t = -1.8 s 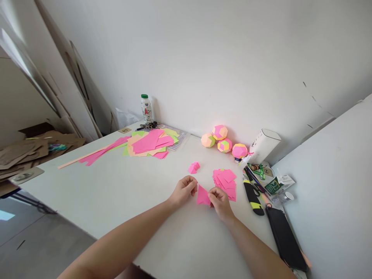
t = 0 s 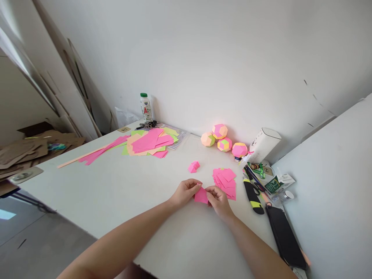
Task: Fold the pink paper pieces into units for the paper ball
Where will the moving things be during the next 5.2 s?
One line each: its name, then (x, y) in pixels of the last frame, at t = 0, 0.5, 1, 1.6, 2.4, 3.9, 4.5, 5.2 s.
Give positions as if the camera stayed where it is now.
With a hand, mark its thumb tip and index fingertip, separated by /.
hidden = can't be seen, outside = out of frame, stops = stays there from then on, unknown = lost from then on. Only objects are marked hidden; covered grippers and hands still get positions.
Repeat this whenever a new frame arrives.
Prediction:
left hand: (202, 184)/(202, 186) (202, 184)/(201, 187) (202, 185)/(201, 186) (202, 185)/(201, 186) (203, 190)/(204, 183) stops

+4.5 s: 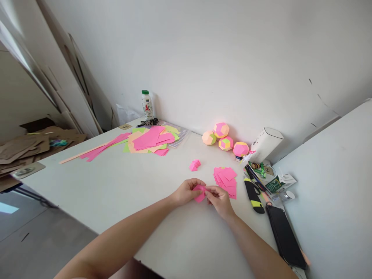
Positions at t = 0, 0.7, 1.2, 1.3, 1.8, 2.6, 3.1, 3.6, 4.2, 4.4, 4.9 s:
left hand: (205, 191)/(205, 187) (205, 189)/(205, 183) (205, 189)/(205, 187) (205, 189)/(205, 189) (204, 188)/(203, 192) (203, 191)/(203, 195) (203, 192)/(201, 195) (204, 190)/(196, 193) (203, 185)/(200, 190) (202, 189)/(199, 193) (203, 188)/(203, 183)
right hand: (206, 192)/(204, 190) (207, 191)/(204, 188) (206, 192)/(203, 190) (207, 192)/(203, 190) (206, 191)/(203, 192) (205, 192)/(205, 196) (205, 195)/(206, 201) (207, 193)/(207, 199) (208, 190)/(209, 194) (208, 188)/(207, 191) (208, 189)/(207, 184)

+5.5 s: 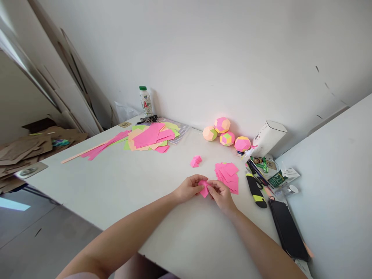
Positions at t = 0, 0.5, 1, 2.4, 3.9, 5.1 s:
left hand: (207, 187)/(208, 181) (208, 188)/(209, 182) (206, 187)/(206, 184) (205, 188)/(197, 192) (204, 180)/(201, 188) (204, 179)/(200, 185)
right hand: (208, 187)/(207, 184) (208, 187)/(206, 184) (207, 189)/(204, 184) (206, 189)/(206, 193) (210, 189)/(206, 184) (210, 194)/(205, 189)

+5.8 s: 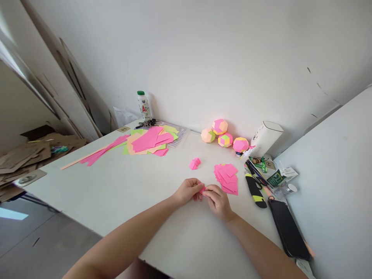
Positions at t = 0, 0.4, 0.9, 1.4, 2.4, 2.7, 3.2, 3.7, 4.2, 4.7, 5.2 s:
left hand: (205, 184)/(203, 190) (206, 189)/(207, 192) (205, 194)/(210, 195) (207, 194)/(209, 194) (206, 190)/(201, 193) (207, 189)/(200, 193) (206, 184)/(201, 190) (205, 182)/(202, 188) (204, 181)/(204, 188) (205, 185)/(208, 183) (203, 190)/(208, 187)
right hand: (208, 194)/(201, 194) (208, 191)/(202, 191) (206, 190)/(206, 192) (206, 189)/(206, 190) (207, 193)/(209, 197) (209, 193)/(210, 197) (209, 189)/(210, 194) (209, 188)/(210, 188) (208, 191)/(207, 192) (207, 191)/(204, 191) (206, 191)/(203, 191)

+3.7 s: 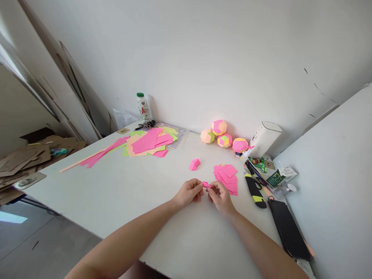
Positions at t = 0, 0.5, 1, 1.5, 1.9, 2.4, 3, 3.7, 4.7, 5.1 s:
left hand: (204, 183)/(202, 189) (204, 182)/(204, 188) (205, 186)/(208, 183) (203, 191)/(208, 187) (204, 194)/(209, 188) (203, 193)/(207, 183) (207, 196)/(212, 187) (208, 192)/(213, 189) (202, 193)/(207, 185) (206, 192)/(208, 191)
right hand: (208, 188)/(209, 189) (208, 192)/(207, 193) (206, 192)/(203, 191) (205, 192)/(202, 192) (205, 191)/(204, 191) (208, 189)/(209, 185) (206, 196)/(208, 197) (207, 197)/(209, 198) (207, 192)/(206, 191) (206, 189)/(207, 195)

